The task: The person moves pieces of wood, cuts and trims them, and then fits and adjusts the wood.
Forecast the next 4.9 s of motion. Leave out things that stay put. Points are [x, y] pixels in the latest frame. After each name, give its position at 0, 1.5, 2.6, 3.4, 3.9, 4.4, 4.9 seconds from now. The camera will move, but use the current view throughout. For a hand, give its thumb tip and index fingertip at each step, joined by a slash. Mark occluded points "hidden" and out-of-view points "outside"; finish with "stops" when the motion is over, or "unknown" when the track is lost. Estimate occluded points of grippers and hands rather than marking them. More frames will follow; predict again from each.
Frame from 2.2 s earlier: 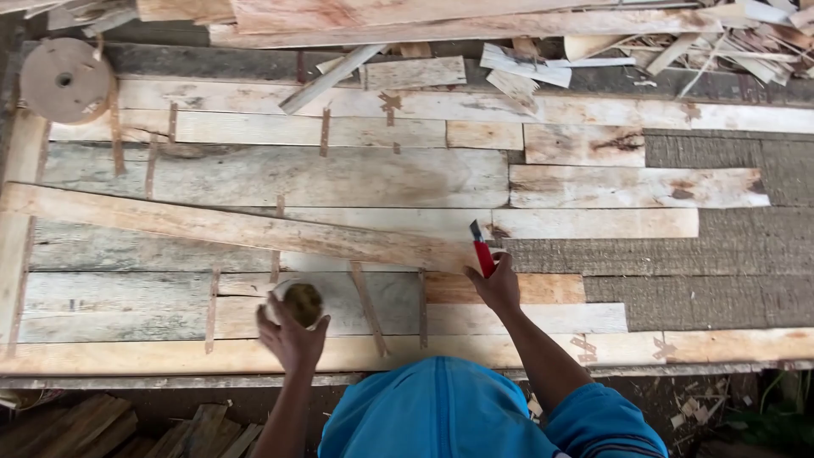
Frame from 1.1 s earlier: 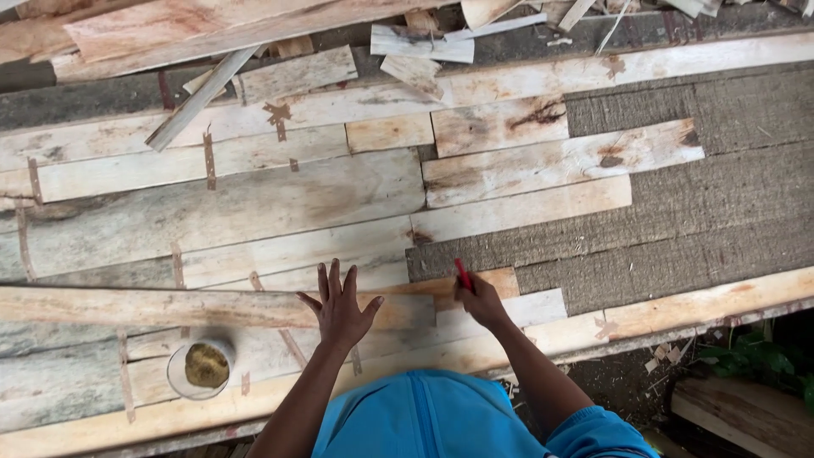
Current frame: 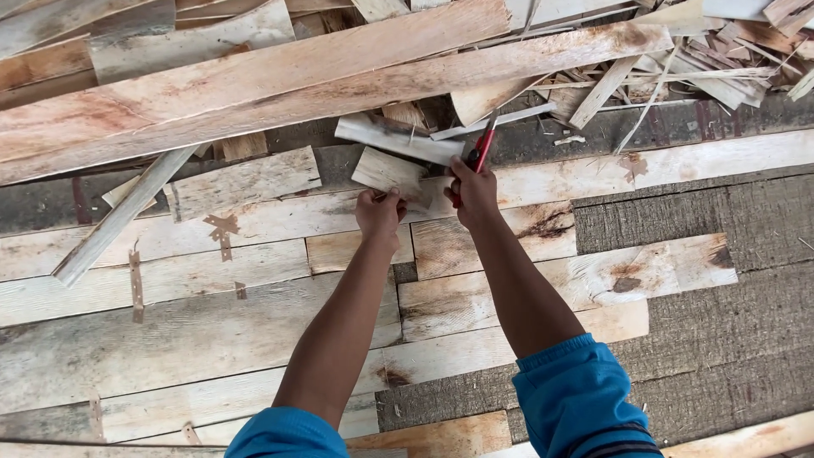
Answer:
red utility knife: [481, 150] [442, 358] [462, 183] [430, 187] [435, 351] outside outside
small pale rectangular veneer piece: [389, 174] [387, 375] [318, 198] [324, 236] [386, 400] outside outside
curled grey-white veneer piece: [399, 140] [394, 142] [393, 150] [377, 140] stops
left hand: [393, 189]/[383, 191] [369, 357]/[374, 345] [319, 218]/[309, 203] [320, 258]/[314, 244] [365, 389]/[367, 374] outside outside
right hand: [454, 158]/[455, 161] [415, 367]/[419, 362] [433, 183]/[445, 180] [403, 196]/[410, 179] [410, 374]/[411, 369] outside outside

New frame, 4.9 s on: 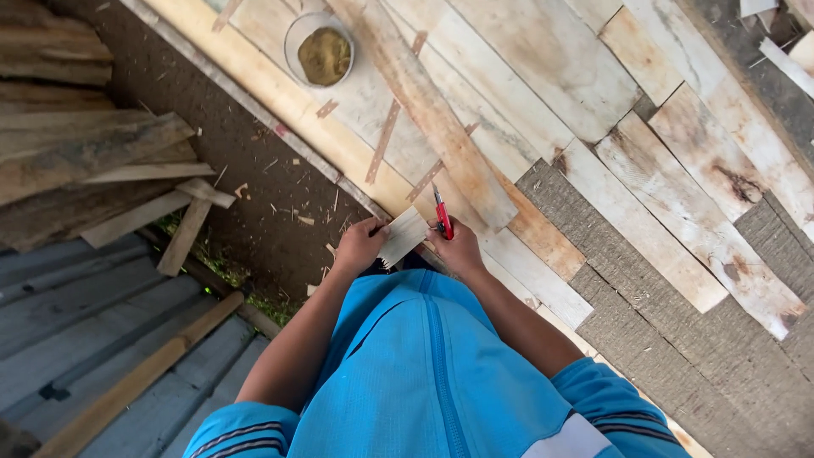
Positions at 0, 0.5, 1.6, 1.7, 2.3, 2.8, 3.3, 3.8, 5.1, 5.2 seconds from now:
red utility knife: [443, 216] [437, 239] [644, 173] [644, 165] [616, 135] [612, 122] stops
small pale rectangular veneer piece: [402, 237] [412, 257] [607, 130] [615, 118] stops
left hand: [386, 228]/[388, 228] [402, 249]/[398, 245] [610, 108]/[605, 108] [618, 100]/[617, 94] [617, 97]/[619, 87] [614, 100]/[615, 89] [617, 99]/[620, 89] stops
right hand: [427, 230]/[431, 224] [429, 252]/[435, 245] [635, 165]/[622, 169] [634, 164]/[621, 168] [603, 139]/[604, 145] [598, 129]/[599, 137] stops

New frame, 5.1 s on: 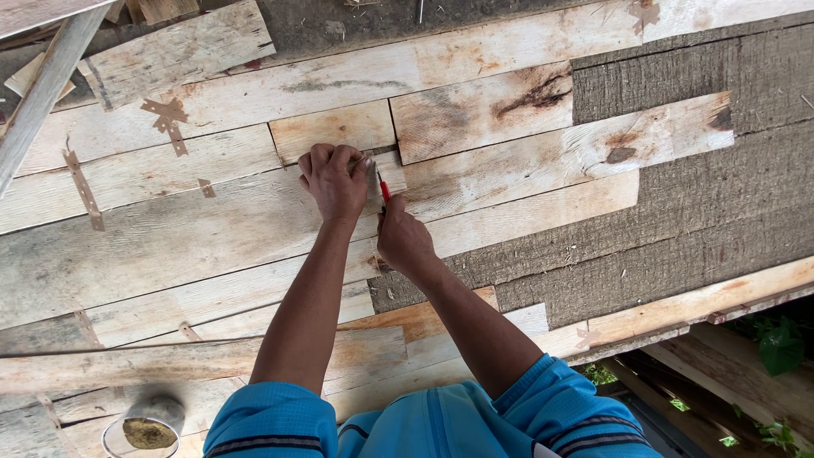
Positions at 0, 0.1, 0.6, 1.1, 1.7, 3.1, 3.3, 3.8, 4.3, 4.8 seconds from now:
red utility knife: [384, 191] [385, 192] [389, 208] [396, 243] [368, 375] [369, 426] [369, 427] [369, 416] stops
small pale rectangular veneer piece: [378, 176] [379, 177] [382, 175] [375, 180] [313, 407] [365, 419] [367, 420] [366, 416] [366, 409] [367, 407]
left hand: [368, 162]/[356, 163] [369, 162]/[357, 162] [368, 162]/[356, 163] [357, 170]/[347, 169] [298, 426]/[304, 424] [351, 429]/[356, 421] [352, 429]/[360, 423] [352, 425]/[357, 415] stops
right hand: [379, 216]/[389, 210] [378, 218]/[390, 212] [385, 235]/[397, 231] [393, 267]/[403, 263] [379, 393]/[373, 374] [383, 437]/[378, 420] [381, 440]/[376, 419] [385, 426]/[376, 411] [386, 421]/[377, 406] [389, 420]/[378, 403]

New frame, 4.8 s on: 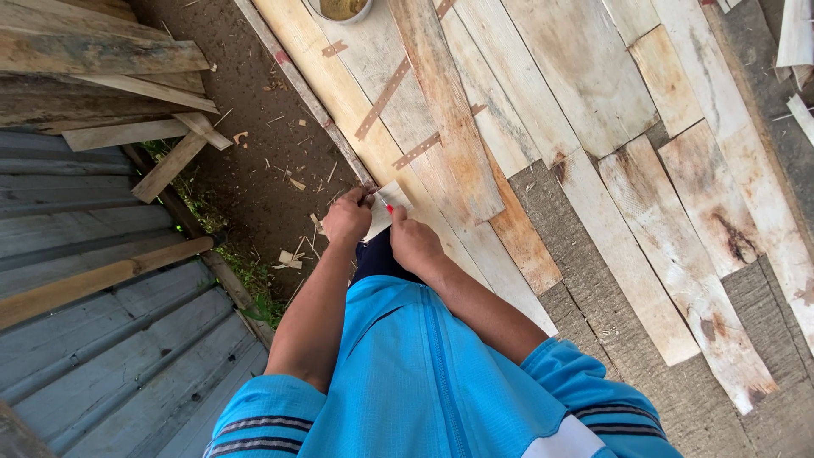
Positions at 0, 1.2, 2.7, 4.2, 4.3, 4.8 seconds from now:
red utility knife: [389, 210] [411, 244] [388, 207] [444, 236] [463, 223] [471, 219]
small pale rectangular veneer piece: [384, 207] [386, 210] [383, 206] [391, 215] [403, 219] [427, 225]
left hand: [371, 198]/[371, 200] [370, 200]/[372, 195] [372, 197]/[372, 197] [380, 203]/[378, 198] [394, 206]/[393, 201] [419, 207]/[416, 210]
right hand: [395, 230]/[402, 214] [412, 263]/[419, 256] [391, 228]/[399, 214] [426, 254]/[441, 244] [437, 224]/[451, 218] [443, 217]/[458, 213]

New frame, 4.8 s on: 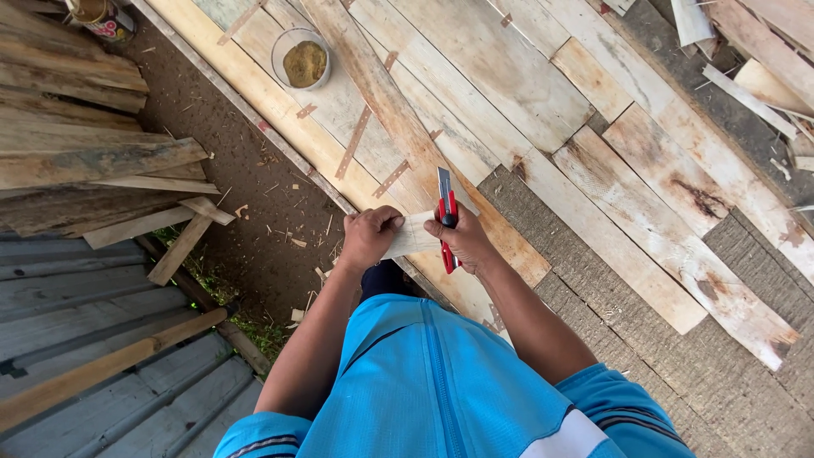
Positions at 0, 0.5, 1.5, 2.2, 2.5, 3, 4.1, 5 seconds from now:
red utility knife: [446, 219] [434, 221] [386, 242] [382, 240] [383, 242] [407, 262] [387, 243] [386, 242]
small pale rectangular veneer piece: [411, 234] [402, 245] [379, 247] stops
left hand: [401, 222]/[400, 225] [390, 231]/[389, 235] [368, 237]/[368, 242] [368, 236]/[370, 244] [369, 235]/[371, 246] [368, 236]/[370, 237] stops
right hand: [421, 222]/[434, 216] [412, 227]/[426, 222] [390, 258]/[394, 247] [394, 257]/[393, 250] [395, 260]/[394, 253] [416, 279]/[416, 276] [394, 258]/[396, 248] [393, 257]/[396, 249]

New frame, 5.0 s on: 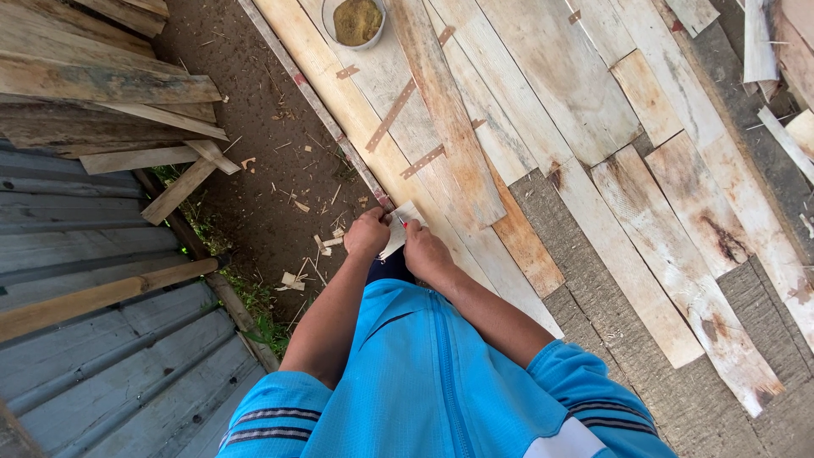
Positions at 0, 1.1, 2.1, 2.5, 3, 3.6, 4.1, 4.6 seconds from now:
red utility knife: [404, 225] [412, 238] [460, 220] [463, 225] [451, 224] [430, 218] [404, 223] [402, 220]
small pale rectangular veneer piece: [398, 226] [402, 229] [424, 227] [435, 228] [404, 229] [397, 225] [390, 226] [389, 229]
left hand: [388, 216]/[391, 217] [389, 218]/[390, 223] [413, 214]/[412, 215] [422, 207]/[433, 211] [401, 229]/[406, 217] [384, 231]/[386, 231] [382, 231]/[377, 223] [390, 218]/[389, 218]
right hand: [409, 242]/[413, 234] [421, 255]/[421, 248] [432, 214]/[441, 209] [442, 213]/[444, 209] [430, 208]/[436, 204] [408, 224]/[428, 205] [404, 233]/[410, 230] [404, 230]/[408, 231]

